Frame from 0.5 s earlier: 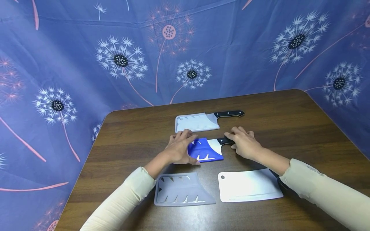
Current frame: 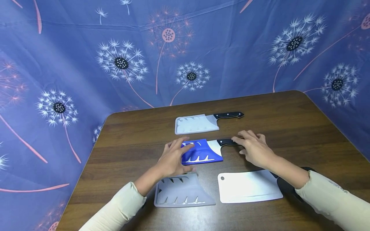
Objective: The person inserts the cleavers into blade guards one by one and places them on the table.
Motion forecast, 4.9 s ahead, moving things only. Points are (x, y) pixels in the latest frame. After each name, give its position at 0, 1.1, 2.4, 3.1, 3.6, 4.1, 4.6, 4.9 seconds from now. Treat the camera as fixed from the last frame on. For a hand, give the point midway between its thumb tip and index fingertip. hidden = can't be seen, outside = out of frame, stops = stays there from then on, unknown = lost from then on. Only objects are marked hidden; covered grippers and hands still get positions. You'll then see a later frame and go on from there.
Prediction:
large steel cleaver with black handle: (259, 185) (259, 185) (259, 185) (258, 182) (257, 182) (254, 170) (253, 160) (252, 159)
large translucent white blade guard: (181, 191) (181, 191) (181, 191) (181, 190) (180, 189) (179, 178) (176, 167) (175, 166)
left hand: (199, 158) (192, 182) (192, 192) (192, 192) (191, 191) (188, 178) (184, 169) (183, 167)
right hand: (242, 146) (262, 160) (276, 174) (277, 175) (278, 173) (281, 161) (282, 155) (283, 153)

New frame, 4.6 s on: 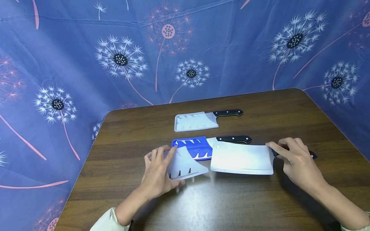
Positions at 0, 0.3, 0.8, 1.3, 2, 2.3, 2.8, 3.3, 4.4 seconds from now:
large steel cleaver with black handle: (252, 158) (252, 157) (252, 156) (251, 157) (250, 158) (250, 159) (248, 159) (238, 161) (232, 161)
large translucent white blade guard: (175, 165) (175, 163) (176, 162) (176, 162) (176, 164) (176, 164) (177, 164) (180, 164) (184, 166)
left hand: (183, 166) (183, 164) (184, 164) (184, 164) (184, 165) (183, 165) (185, 165) (191, 166) (195, 168)
right hand: (281, 152) (282, 150) (283, 150) (281, 151) (284, 152) (284, 154) (280, 154) (271, 153) (264, 151)

